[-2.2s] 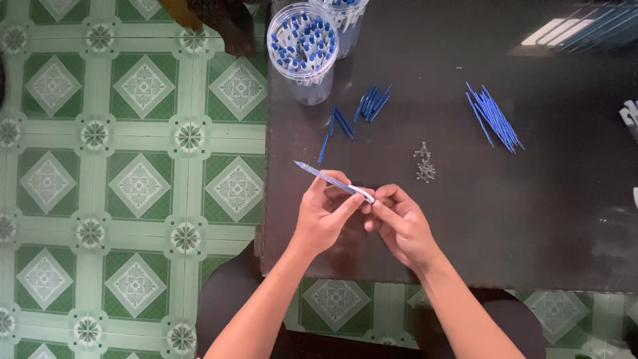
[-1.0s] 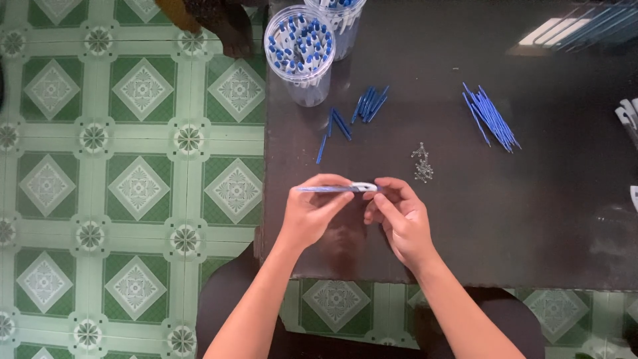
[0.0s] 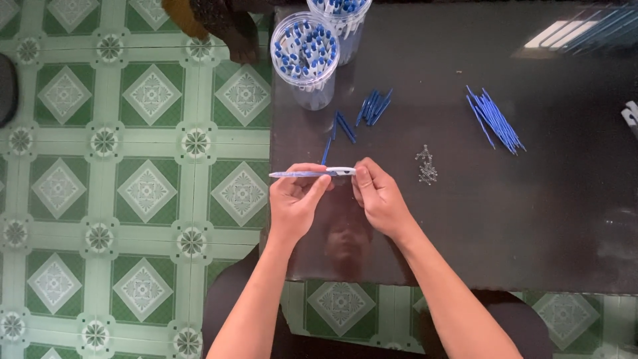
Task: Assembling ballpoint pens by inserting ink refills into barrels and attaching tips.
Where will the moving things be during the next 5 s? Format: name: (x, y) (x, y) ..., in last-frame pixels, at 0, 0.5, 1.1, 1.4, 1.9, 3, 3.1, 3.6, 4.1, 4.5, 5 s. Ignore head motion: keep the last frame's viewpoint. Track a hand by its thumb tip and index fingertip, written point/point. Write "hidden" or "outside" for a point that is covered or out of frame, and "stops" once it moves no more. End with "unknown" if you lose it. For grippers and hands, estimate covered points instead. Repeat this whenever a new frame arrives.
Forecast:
assembled blue ballpoint pen with white clip: (313, 174) (315, 176) (316, 175) (314, 175) (314, 172) (341, 181) (343, 181) (343, 179) (323, 149) (266, 71) (277, 40)
left hand: (329, 177)/(328, 167) (332, 179)/(333, 169) (332, 180)/(332, 170) (330, 179)/(329, 169) (333, 178)/(331, 167) (354, 200)/(356, 191) (354, 202)/(356, 192) (354, 201)/(358, 189) (321, 177)/(326, 151) (250, 78)/(248, 78) (292, 41)/(284, 44)
right hand: (361, 164)/(354, 189) (364, 161)/(360, 189) (363, 163)/(364, 190) (362, 162)/(362, 189) (361, 168)/(356, 195) (364, 210)/(357, 217) (364, 211)/(358, 218) (362, 211)/(356, 218) (363, 213)/(355, 210) (362, 215)/(355, 215) (360, 214)/(354, 216)

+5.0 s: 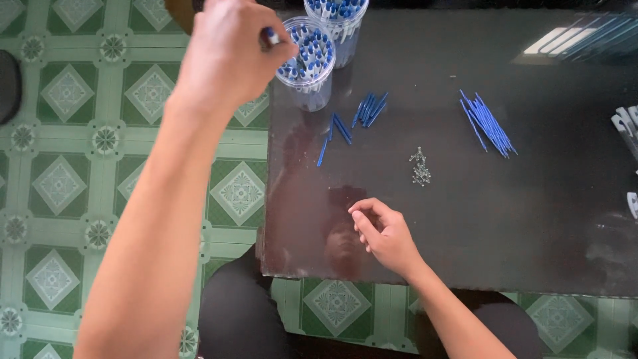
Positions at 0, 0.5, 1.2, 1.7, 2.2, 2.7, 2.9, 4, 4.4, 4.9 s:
assembled blue ballpoint pen with white clip: (277, 43) (286, 54) hidden hidden hidden hidden hidden hidden hidden hidden
clear pen barrel with white clip: (633, 206) (633, 206) (633, 206) (633, 206) (635, 223) (380, 247) (340, 215) (328, 207) (314, 197) (321, 204)
thin blue ink refill: (474, 126) (474, 126) (474, 126) (474, 126) (474, 126) (474, 126) (474, 126) (372, 218) (366, 213) (353, 228)
left hand: (292, 44)/(284, 48) (300, 53)/(290, 53) (303, 62)/(299, 66) (375, 220)/(373, 224) (389, 247)/(385, 254) (373, 229)/(398, 247) (348, 209)/(364, 212) (359, 222)/(360, 215) (323, 202)/(340, 196) (319, 206)/(346, 211)
right hand: (356, 215)/(351, 217) (360, 215)/(355, 216) (501, 156)/(503, 155) (571, 162)/(578, 157) (631, 215)/(634, 212) (400, 257)/(385, 246) (370, 230)/(364, 224) (387, 214)/(383, 212) (367, 205)/(360, 206) (342, 228)/(337, 224)

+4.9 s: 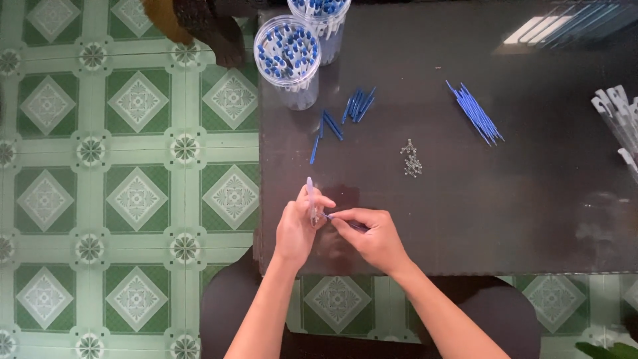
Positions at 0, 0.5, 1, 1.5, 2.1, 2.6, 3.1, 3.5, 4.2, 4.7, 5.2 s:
clear pen barrel with white clip: (311, 200) (322, 202) (323, 202) (322, 201) (311, 194) (314, 195) (304, 191) (310, 192) (337, 200) (334, 201) (302, 191)
thin blue ink refill: (345, 222) (346, 222) (347, 223) (348, 222) (352, 211) (359, 202) (358, 205) (345, 230) (386, 206) (386, 209) (361, 210)
left hand: (310, 203)/(337, 207) (318, 205)/(339, 210) (318, 204)/(336, 211) (316, 203)/(335, 210) (308, 195)/(320, 195) (310, 192)/(320, 193) (301, 187)/(313, 182) (311, 189)/(319, 188) (335, 208)/(346, 203) (328, 209)/(344, 202) (303, 191)/(302, 184)
right hand: (335, 224)/(330, 221) (335, 221)/(330, 222) (335, 221)/(330, 223) (335, 221)/(331, 224) (351, 210)/(343, 210) (360, 202)/(350, 200) (353, 214)/(350, 209) (334, 225)/(337, 229) (389, 197)/(381, 196) (393, 194)/(388, 188) (366, 207)/(357, 217)

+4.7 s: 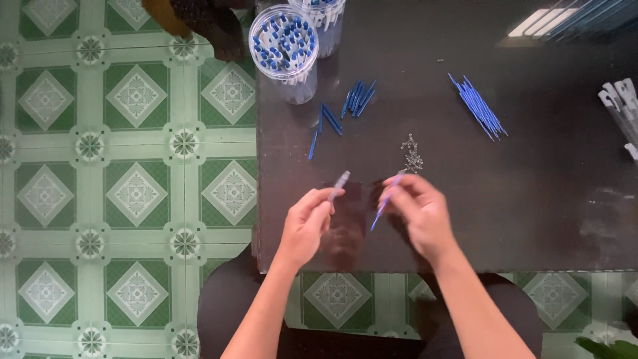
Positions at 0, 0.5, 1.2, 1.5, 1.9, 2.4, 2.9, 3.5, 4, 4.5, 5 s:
clear pen barrel with white clip: (333, 195) (300, 185) (328, 209) (314, 201) (314, 201) (316, 202) (319, 202) (321, 202) (322, 212) (296, 191) (305, 193)
thin blue ink refill: (386, 203) (361, 205) (365, 198) (345, 190) (346, 191) (354, 199) (361, 197) (361, 199) (356, 204) (346, 245) (346, 246)
small metal spring: hidden hidden hidden hidden (420, 158) (397, 178) (385, 189) (378, 193) hidden hidden hidden
left hand: (327, 204)/(343, 196) (302, 186)/(300, 178) (356, 217)/(355, 210) (336, 207)/(339, 205) (336, 205)/(339, 204) (339, 204)/(342, 203) (340, 205)/(345, 205) (343, 207)/(347, 206) (347, 211)/(352, 210) (288, 182)/(302, 169) (298, 184)/(314, 170)
right hand: (393, 189)/(388, 182) (365, 202)/(357, 212) (368, 200)/(362, 201) (422, 161)/(421, 159) (428, 162)/(426, 159) (409, 175)/(407, 171) (390, 187)/(388, 183) (382, 192)/(380, 188) (355, 207)/(350, 207) (338, 235)/(334, 236) (339, 232)/(334, 234)

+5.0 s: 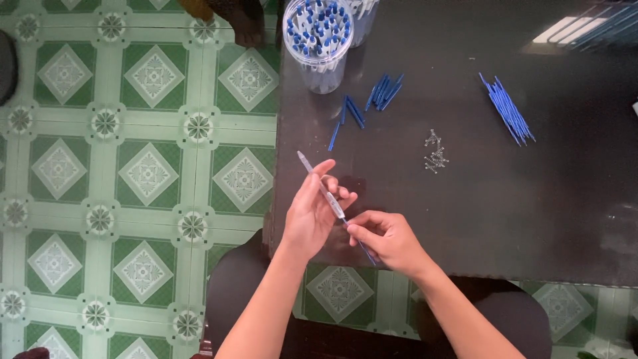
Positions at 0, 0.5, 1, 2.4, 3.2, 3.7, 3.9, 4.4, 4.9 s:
clear pen barrel with white clip: (322, 185) (342, 185) (338, 183) (301, 167) (309, 170) (338, 182) (339, 183) stops
dark blue pen plunger: (334, 137) (334, 137) (334, 137) (360, 206) (361, 208) (363, 212) (363, 214) (369, 208) (372, 209)
left hand: (315, 176)/(333, 162) (359, 203)/(363, 188) (354, 197)/(357, 187) (315, 175)/(320, 169) (331, 184)/(334, 175) (357, 198)/(365, 189) (352, 194)/(365, 192) (346, 194)/(351, 185) (341, 187)/(344, 183)
right hand: (353, 227)/(347, 229) (366, 221)/(369, 212) (370, 221)/(369, 208) (391, 219)/(378, 219) (383, 220)/(369, 220) (371, 224)/(370, 215) (372, 220)/(372, 213) (377, 215)/(373, 209) (378, 211)/(377, 205)

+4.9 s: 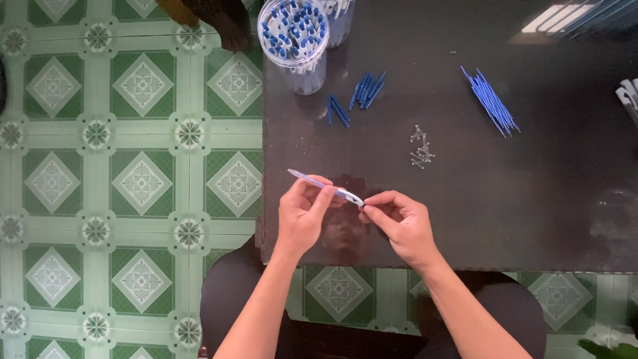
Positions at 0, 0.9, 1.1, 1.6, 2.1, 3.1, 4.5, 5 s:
clear pen barrel with white clip: (325, 186) (327, 187) (328, 186) (383, 139) hidden hidden hidden hidden
clear pen barrel with white clip: hidden hidden hidden hidden hidden (564, 169) (316, 175) (314, 179)
thin blue ink refill: hidden hidden hidden hidden hidden hidden (497, 100) (484, 140)
left hand: (328, 186)/(331, 182) (330, 188)/(333, 183) (332, 188)/(335, 183) (350, 196)/(351, 191) (351, 195)/(353, 196) (349, 199)/(355, 197) (317, 177)/(327, 189) (311, 185)/(326, 189)
right hand: (367, 208)/(365, 202) (367, 205)/(372, 202) (366, 205)/(370, 197) (407, 140)/(401, 133) (292, 38)/(291, 23) (564, 177)/(569, 173) (513, 126)/(512, 128) (477, 165)/(476, 161)

